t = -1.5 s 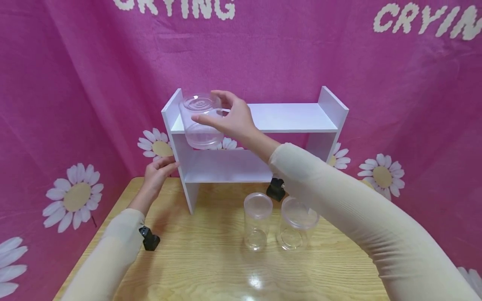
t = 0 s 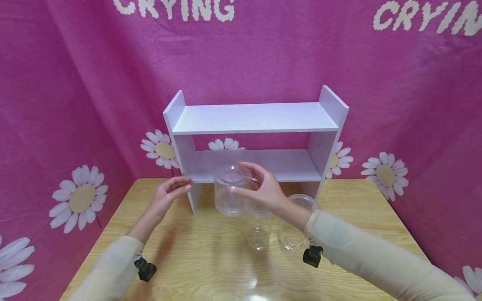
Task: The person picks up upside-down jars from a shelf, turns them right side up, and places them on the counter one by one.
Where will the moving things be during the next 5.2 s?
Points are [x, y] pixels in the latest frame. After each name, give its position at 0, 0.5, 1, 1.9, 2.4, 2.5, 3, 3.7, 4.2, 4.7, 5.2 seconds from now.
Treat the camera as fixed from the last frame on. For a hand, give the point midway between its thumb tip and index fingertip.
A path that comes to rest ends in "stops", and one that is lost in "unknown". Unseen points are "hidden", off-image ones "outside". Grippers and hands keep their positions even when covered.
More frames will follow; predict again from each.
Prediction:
short clear plastic jar with lid: [232, 190] [236, 189] [231, 191] [222, 197] [227, 195] [228, 193] [228, 189] [224, 204] [217, 206] [218, 212] [221, 218]
left hand: [196, 182] [220, 189] [225, 192] [219, 193] [224, 189] [223, 188] [215, 185] [223, 190] [218, 192] [220, 202] [223, 209]
right hand: [239, 176] [246, 174] [242, 174] [229, 197] [236, 193] [237, 192] [241, 189] [237, 202] [252, 198] [271, 192] [301, 184]

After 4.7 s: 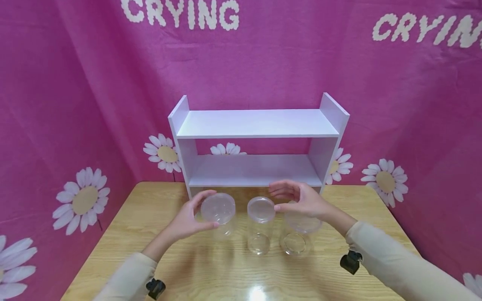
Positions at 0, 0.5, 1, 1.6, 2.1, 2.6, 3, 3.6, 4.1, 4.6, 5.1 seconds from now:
short clear plastic jar with lid: [220, 216] [223, 222] [223, 226] [222, 228] [222, 230] [223, 231] [222, 231] [222, 232] [222, 236] stops
left hand: [222, 205] [225, 212] [225, 217] [225, 218] [225, 220] [226, 221] [225, 221] [225, 222] [226, 226] stops
right hand: [273, 196] [302, 188] [323, 180] [332, 175] [332, 170] [331, 165] stops

